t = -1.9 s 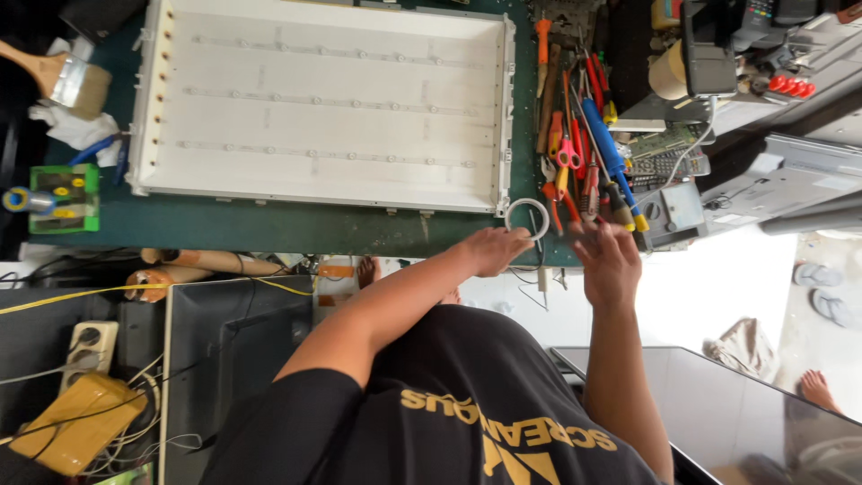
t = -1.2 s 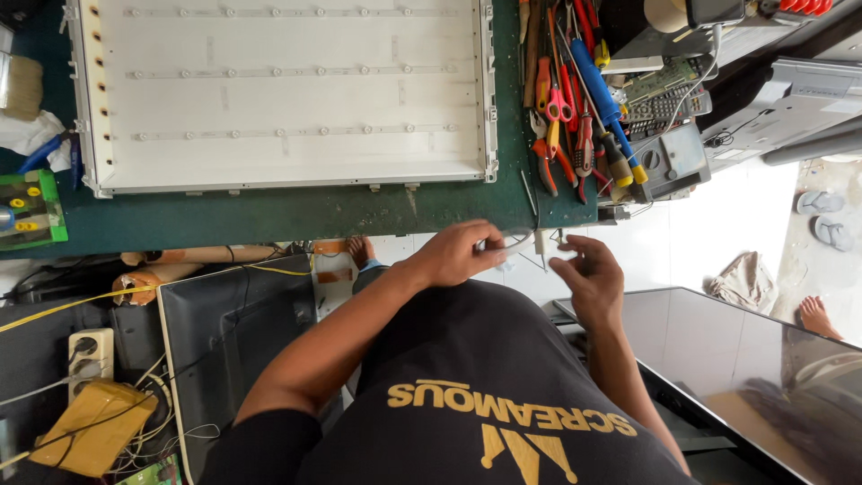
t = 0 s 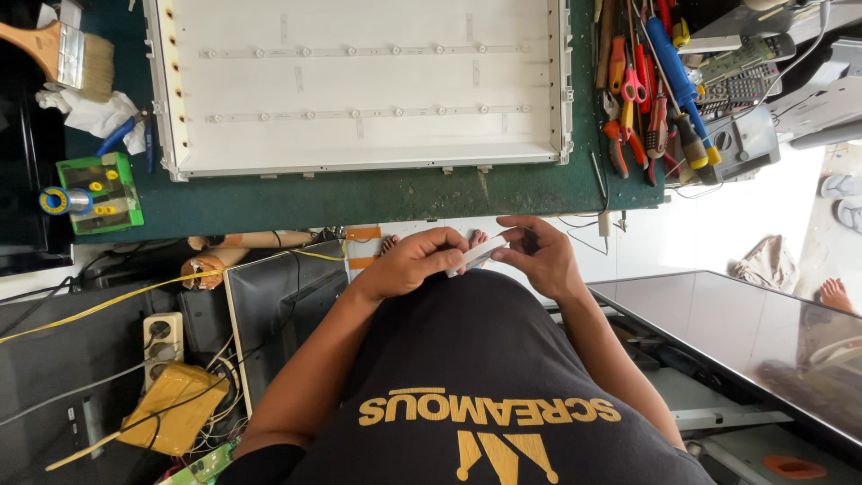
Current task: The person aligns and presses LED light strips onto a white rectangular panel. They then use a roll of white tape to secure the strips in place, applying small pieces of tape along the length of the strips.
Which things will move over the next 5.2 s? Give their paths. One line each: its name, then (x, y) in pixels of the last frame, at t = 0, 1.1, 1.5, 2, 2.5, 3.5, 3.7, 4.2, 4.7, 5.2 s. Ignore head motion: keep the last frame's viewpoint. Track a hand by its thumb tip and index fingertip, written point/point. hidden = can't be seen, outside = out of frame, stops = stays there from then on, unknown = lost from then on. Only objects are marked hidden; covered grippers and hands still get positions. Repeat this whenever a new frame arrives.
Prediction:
white tape roll: (477, 253) (509, 210) (511, 229) (511, 235) (507, 232) (489, 235) (486, 238) (451, 223) (467, 227) (475, 221)
metal cutter blade: (529, 242) (558, 217) (551, 223) (545, 221) (540, 213) (524, 209) (525, 207) (518, 195) (482, 201) (477, 195)
left hand: (460, 254)/(467, 256) (503, 247)/(506, 233) (515, 256)/(515, 242) (511, 247)/(505, 234) (507, 244)/(508, 219) (492, 244)/(498, 227) (490, 243)/(496, 224) (461, 225)/(456, 189) (479, 220)/(471, 183) (492, 218)/(490, 175)
right hand: (494, 254)/(501, 222) (536, 218)/(541, 198) (533, 224)/(540, 220) (527, 225)/(535, 222) (522, 221)/(528, 217) (502, 216)/(506, 212) (501, 214)/(504, 209) (536, 207)/(529, 196) (518, 201)/(507, 204) (503, 196)/(500, 203)

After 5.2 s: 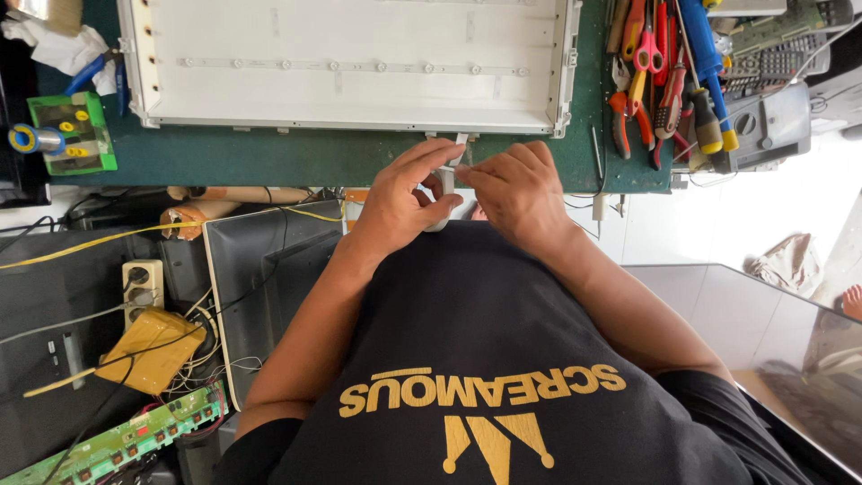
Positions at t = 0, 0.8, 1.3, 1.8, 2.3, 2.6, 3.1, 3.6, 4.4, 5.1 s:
white tape roll: (440, 197) (485, 182) (483, 186) (406, 183) (388, 177) (391, 181) (394, 183) (393, 184) (392, 184) (390, 196)
metal cutter blade: (458, 168) (587, 155) (578, 149) (570, 142) stops
small white tape piece: hidden (518, 147) (518, 139) (508, 73) (500, 79) stops
left hand: (459, 195)/(459, 147) (495, 196)/(501, 159) (495, 200)/(492, 156) (419, 179)/(406, 143) (401, 173)/(387, 139) (404, 176)/(389, 143) (406, 178)/(390, 146) (405, 180)/(390, 146) (405, 179)/(389, 146) (401, 191)/(384, 159)
right hand: (470, 171)/(468, 179) (554, 151)/(556, 138) (524, 128)/(525, 135) (509, 74)/(514, 78) (500, 76)/(506, 78) (500, 76)/(506, 77) (498, 73)/(505, 76) (495, 78)/(500, 76) (494, 86)/(499, 72) (500, 75)/(510, 56)

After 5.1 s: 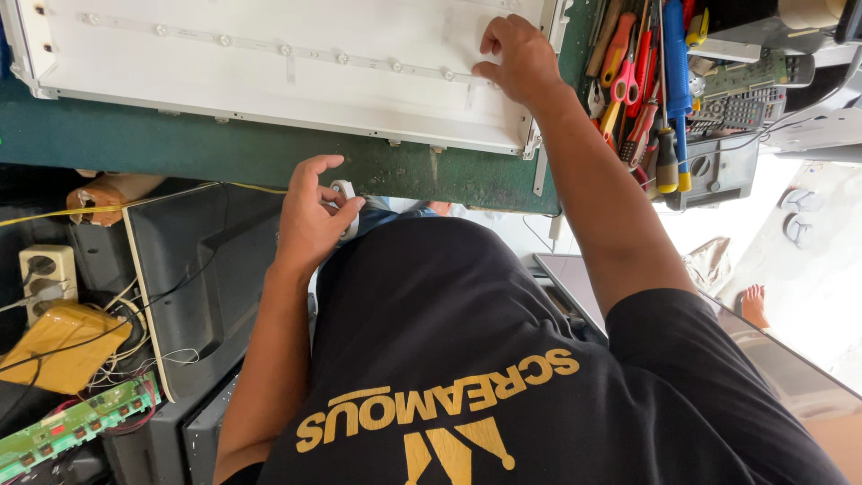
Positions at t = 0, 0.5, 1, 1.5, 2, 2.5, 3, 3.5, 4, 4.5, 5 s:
white tape roll: (345, 206) (337, 207) (334, 208) (336, 208) (334, 213) (341, 209) (344, 223) (360, 230) (414, 204) (451, 206) (468, 218)
metal cutter blade: (540, 172) (540, 172) (540, 172) (540, 172) (540, 172) (540, 172) (540, 172) (540, 172) (544, 168) (591, 205) (523, 243)
left hand: (357, 200)/(340, 164) (352, 199)/(335, 163) (348, 200)/(329, 165) (350, 201)/(334, 167) (347, 207)/(329, 172) (353, 205)/(338, 169) (350, 217)/(323, 187) (367, 234)/(335, 204) (420, 230)/(396, 190) (456, 235)/(432, 199) (470, 242)/(459, 208)
right hand: (476, 70)/(489, 52) (472, 72)/(482, 52) (475, 73)/(482, 70) (481, 77)/(481, 79) (480, 111)/(472, 96) (475, 112)/(473, 88) (475, 117)/(475, 84) (550, 165)/(553, 163) (531, 175)/(542, 163) (564, 194)/(565, 190) (483, 230)/(486, 218)

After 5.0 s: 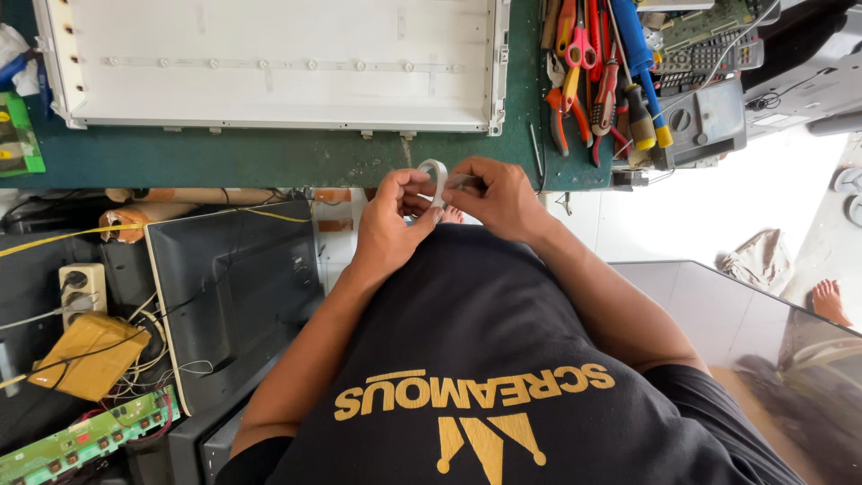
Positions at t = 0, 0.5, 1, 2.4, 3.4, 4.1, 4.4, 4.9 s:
white tape roll: (431, 186) (430, 208) (413, 190) (397, 191) (343, 197) (317, 169) (321, 171) (323, 173)
metal cutter blade: (461, 181) (459, 174) hidden (469, 159) (478, 162) stops
small white tape piece: hidden hidden hidden (405, 155) (451, 21) (439, 9) stops
left hand: (438, 211)/(421, 177) (436, 204)/(437, 190) (420, 192)/(411, 155) (408, 200)/(393, 154) (350, 184)/(329, 152) (323, 157)/(303, 132) (327, 159)/(306, 134) (329, 161)/(308, 136)
right hand: (447, 196)/(449, 185) (447, 182)/(447, 173) (473, 172)/(473, 168) (469, 155)/(475, 147) (456, 6)/(459, 6) outside stops

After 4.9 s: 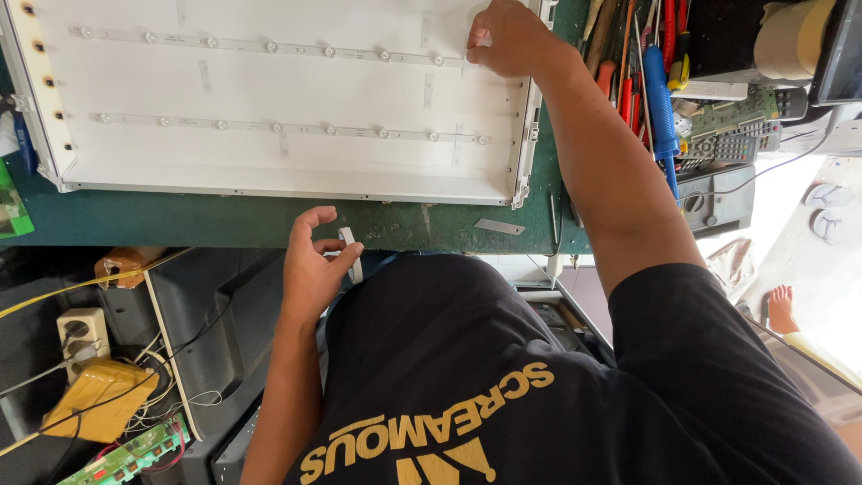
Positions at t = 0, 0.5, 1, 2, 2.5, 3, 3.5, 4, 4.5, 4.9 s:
white tape roll: (350, 255) (349, 256) (342, 262) (334, 269) (335, 269) (340, 271) (340, 272) (346, 270) (343, 275) (351, 277)
left hand: (357, 244)/(333, 213) (355, 246)/(332, 215) (349, 252)/(325, 219) (340, 257)/(316, 226) (339, 258)/(316, 228) (344, 260)/(322, 229) (345, 262)/(321, 231) (352, 261)/(329, 228) (348, 277)/(315, 245) (356, 286)/(330, 257)
right hand: (471, 54)/(472, 54) (465, 65)/(474, 53) (466, 62)/(476, 50) (469, 54)/(478, 23) (466, 47)/(479, 29) (473, 54)/(481, 55) (475, 61)/(479, 62) (465, 95)/(465, 68) (466, 102)/(468, 61) (475, 82)/(472, 44)

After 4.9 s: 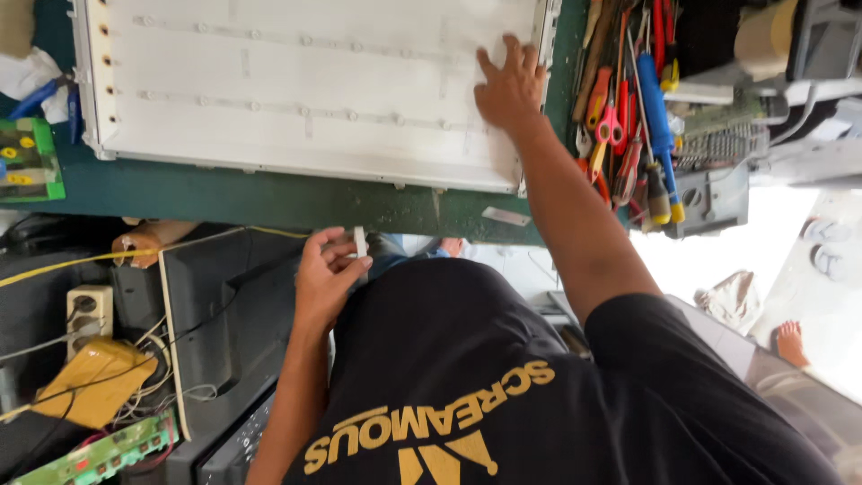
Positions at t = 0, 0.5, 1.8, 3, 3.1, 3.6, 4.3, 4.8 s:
white tape roll: (361, 251) (444, 234) (436, 248) (438, 254) (440, 254) (445, 258) (437, 256) (453, 250)
metal cutter blade: (505, 216) (505, 216) (497, 201) (518, 212) (500, 223) (472, 244) (495, 208) (498, 209)
small white tape piece: hidden hidden hidden hidden hidden hidden (448, 217) (476, 236)
left hand: (366, 257)/(341, 231) (444, 253)/(433, 211) (442, 249)/(435, 222) (450, 256)/(440, 208) (450, 256)/(442, 208) (455, 257)/(452, 212) (449, 263)/(434, 202) (464, 267)/(467, 209)
right hand: (484, 79)/(481, 47) (464, 249)/(463, 223) (503, 234)/(503, 204) (524, 219)/(523, 216) (519, 228)/(518, 225) (497, 249)/(490, 251) (508, 215)/(508, 206) (482, 230)/(482, 219)

